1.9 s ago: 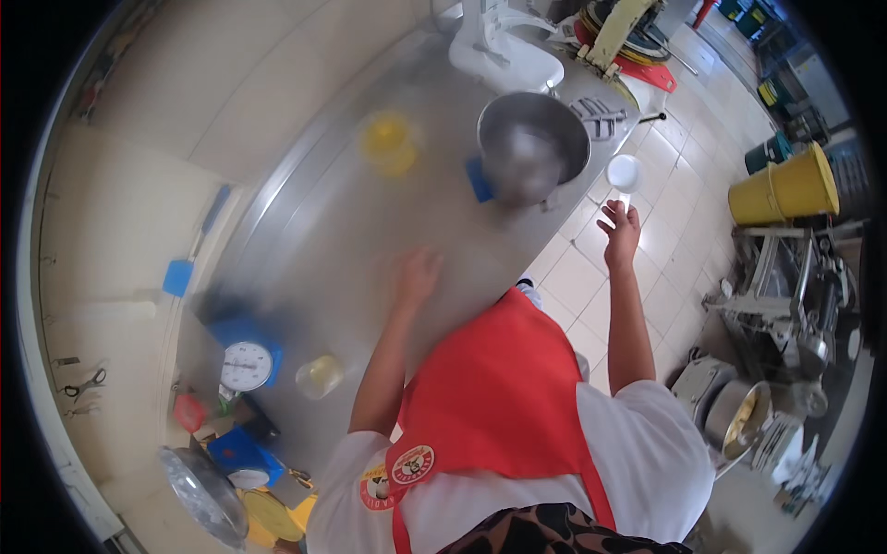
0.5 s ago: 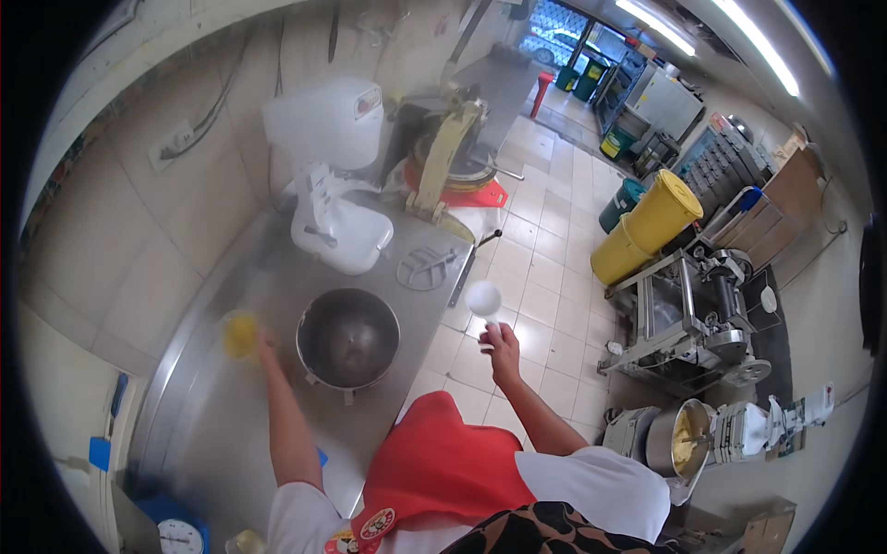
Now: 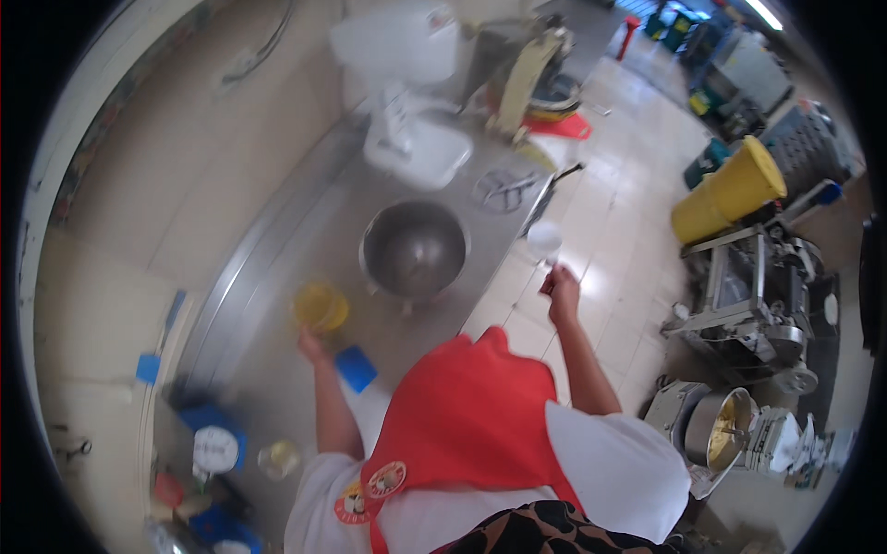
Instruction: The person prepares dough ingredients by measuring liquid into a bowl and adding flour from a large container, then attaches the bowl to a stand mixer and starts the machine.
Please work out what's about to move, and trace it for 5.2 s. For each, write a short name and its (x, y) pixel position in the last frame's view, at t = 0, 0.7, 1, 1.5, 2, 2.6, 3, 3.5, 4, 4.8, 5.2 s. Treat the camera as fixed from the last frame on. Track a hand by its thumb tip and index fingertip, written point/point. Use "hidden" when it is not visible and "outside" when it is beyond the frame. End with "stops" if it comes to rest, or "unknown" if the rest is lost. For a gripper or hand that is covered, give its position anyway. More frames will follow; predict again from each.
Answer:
white measuring cup: (545, 241) (383, 255) (392, 246) (403, 240) (421, 232) (410, 237) (412, 241) (415, 234) (431, 231) (412, 240) (406, 255)
clear plastic pitcher of oil: (320, 307) (325, 294) (336, 271) (342, 258) (344, 254) (347, 254) (348, 249) (330, 236) (322, 220) (303, 223) (303, 223)
left hand: (303, 322)/(308, 318) (288, 304)/(296, 306) (304, 266)/(305, 276) (317, 239)/(314, 252) (310, 243)/(312, 256) (322, 232)/(319, 245) (329, 231)/(321, 244) (287, 230)/(293, 235) (306, 226)/(309, 227) (373, 326)/(379, 330) (385, 282)/(395, 290)
right hand: (557, 264)/(547, 270) (416, 255)/(415, 267) (425, 248)/(421, 260) (437, 241)/(431, 253) (443, 241)/(442, 240) (443, 241)/(437, 246) (446, 243)/(440, 249) (451, 235)/(449, 244) (452, 257)/(445, 249) (441, 276)/(431, 258) (427, 282)/(425, 272)

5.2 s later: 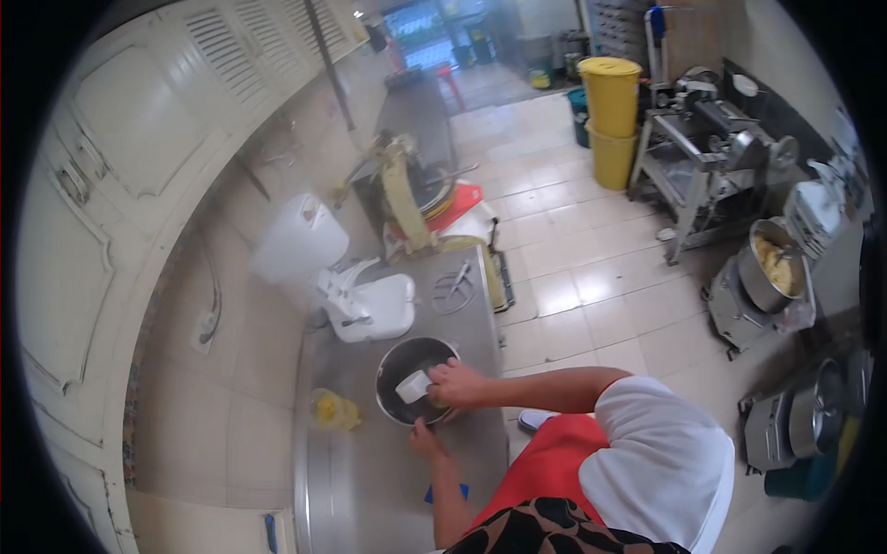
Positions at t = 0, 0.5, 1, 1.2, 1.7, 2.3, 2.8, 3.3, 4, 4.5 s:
white measuring cup: (413, 388) (574, 419) (774, 462) (802, 475) hidden hidden hidden hidden hidden hidden
steel mixer bowl: (420, 382) (573, 407) (764, 444) (794, 466) hidden hidden hidden hidden hidden hidden
left hand: (417, 418)/(429, 419) (533, 428)/(532, 436) (753, 439)/(747, 447) (788, 452)/(783, 457) unknown
right hand: (442, 395)/(436, 390) (582, 423)/(585, 422) (767, 479)/(767, 477) (793, 492)/(793, 491) unknown

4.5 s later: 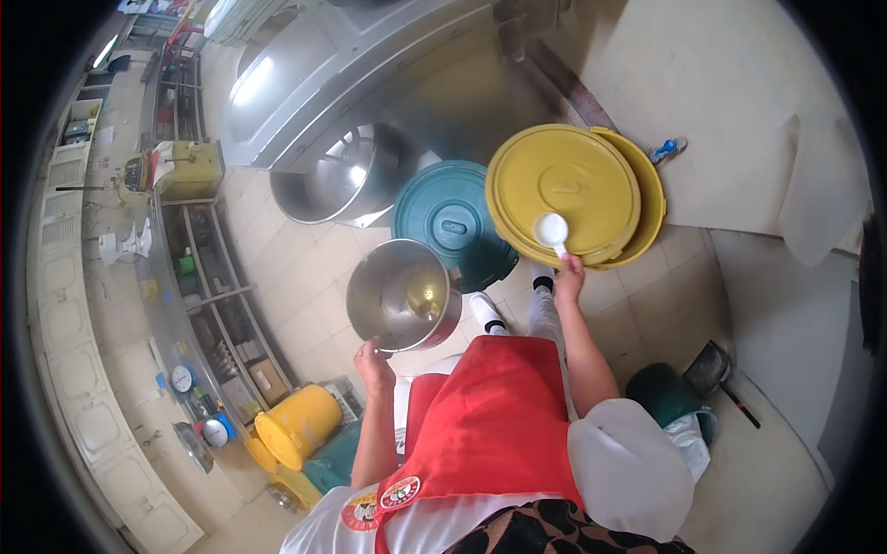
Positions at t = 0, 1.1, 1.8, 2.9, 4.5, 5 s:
white measuring cup: (552, 231) (600, 213) (558, 205) (511, 187) (555, 166) (509, 176)
steel mixer bowl: (402, 295) (467, 211) (480, 222) (496, 202) stops
yellow bucket lid: (563, 195) (460, 230) stops
left hand: (374, 339)/(378, 341) (439, 244)/(441, 256) (449, 246)/(449, 251) (470, 230)/(464, 247) (458, 234)/(455, 248) (463, 229)/(456, 247)
right hand: (565, 254)/(562, 256) (607, 224)/(604, 228) (572, 218)/(569, 220) (537, 227)/(534, 212) (587, 195)/(580, 190) (538, 215)/(534, 200)

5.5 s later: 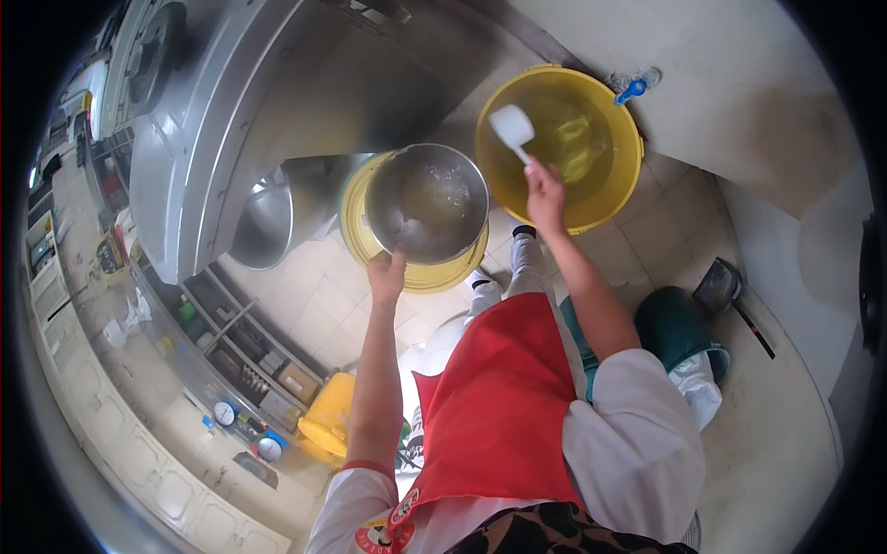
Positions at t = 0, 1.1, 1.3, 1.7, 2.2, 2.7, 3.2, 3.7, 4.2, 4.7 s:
white measuring cup: (511, 127) (550, 147) (553, 153) (457, 202) (275, 343) (288, 325) (145, 206) stops
steel mixer bowl: (427, 204) (428, 200) (430, 197) (425, 207) (354, 254) (312, 282) (321, 329) (352, 397) (345, 424) (335, 363)
yellow bucket lid: (413, 222) (413, 222) (413, 222) (413, 222) (413, 222) (413, 222) (413, 222) (413, 223) (409, 217) (520, 158)
left hand: (401, 245)/(401, 266) (401, 242)/(404, 258) (403, 239)/(400, 254) (393, 241)/(397, 247) (345, 290)/(354, 292) (322, 316)/(333, 313) (338, 354)/(345, 355) (362, 421)/(369, 416) (353, 444)/(360, 440) (345, 397)/(351, 394)
right hand: (530, 173)/(528, 160) (571, 177)/(565, 175) (578, 190)/(572, 183) (501, 233)/(497, 218) (353, 350)/(324, 355) (314, 311)/(302, 312) (159, 200)/(166, 203) (467, 216)/(481, 217) (469, 208)/(475, 207) (584, 182)/(579, 184)

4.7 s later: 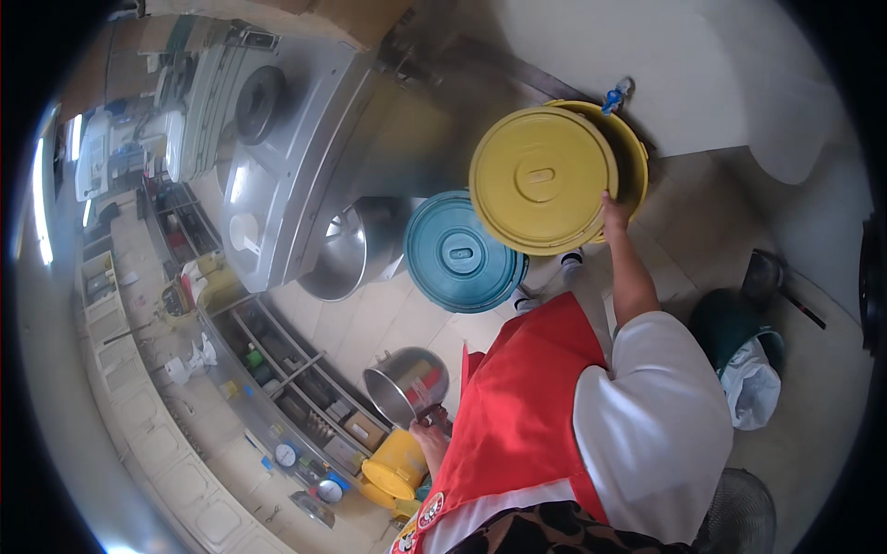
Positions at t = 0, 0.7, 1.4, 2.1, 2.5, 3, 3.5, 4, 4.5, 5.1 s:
steel mixer bowl: (406, 386) (407, 388) (402, 442) (381, 484) (348, 512) (310, 535) (312, 519) stops
yellow bucket lid: (543, 181) (571, 176) (558, 182) stops
left hand: (415, 418)/(420, 415) (419, 415)/(421, 412) (425, 448)/(427, 448) (403, 479)/(405, 479) (369, 509)/(369, 508) (330, 540)/(332, 540) (328, 529)/(330, 527) (323, 529)/(329, 526) (334, 528)/(339, 525) outside
right hand: (601, 191)/(599, 196) (597, 225)/(605, 215) (470, 276)/(476, 268) (293, 343)/(297, 342) (309, 346)/(310, 343) (311, 383)/(312, 379) (297, 489)/(293, 496) (300, 496)/(299, 499) (298, 478)/(294, 480) (324, 448)/(326, 448)

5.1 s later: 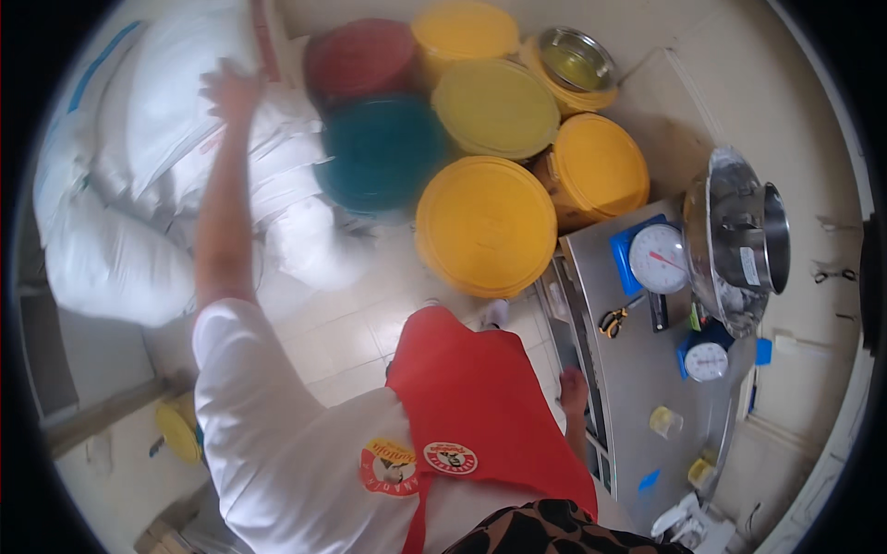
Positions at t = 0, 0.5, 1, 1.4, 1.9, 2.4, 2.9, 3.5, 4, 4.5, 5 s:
olive-yellow bucket lid: (495, 109) (495, 109) (496, 110) (495, 96) (390, 122) stops
white plastic scoop: hidden hidden hidden hidden (500, 129) (479, 129) (509, 102) (753, 213) (813, 281) (814, 291) (816, 259)
left hand: (268, 65)/(226, 59) (248, 29)/(195, 36) (241, 31)/(187, 41) (242, 31)/(188, 41) (233, 35)/(179, 47) (222, 43)/(171, 50) (244, 28)/(191, 40) (246, 40)/(217, 32) (240, 58)/(218, 40) unknown
right hand: (562, 377)/(567, 371) (526, 206)/(536, 198) (534, 146)/(538, 156) (523, 136)/(526, 133) (446, 145)/(448, 153) (475, 146)/(485, 157) (526, 124)/(523, 131) (798, 238)/(781, 242) (832, 298)/(832, 324) (819, 294)/(832, 309) (807, 295)/(824, 298)

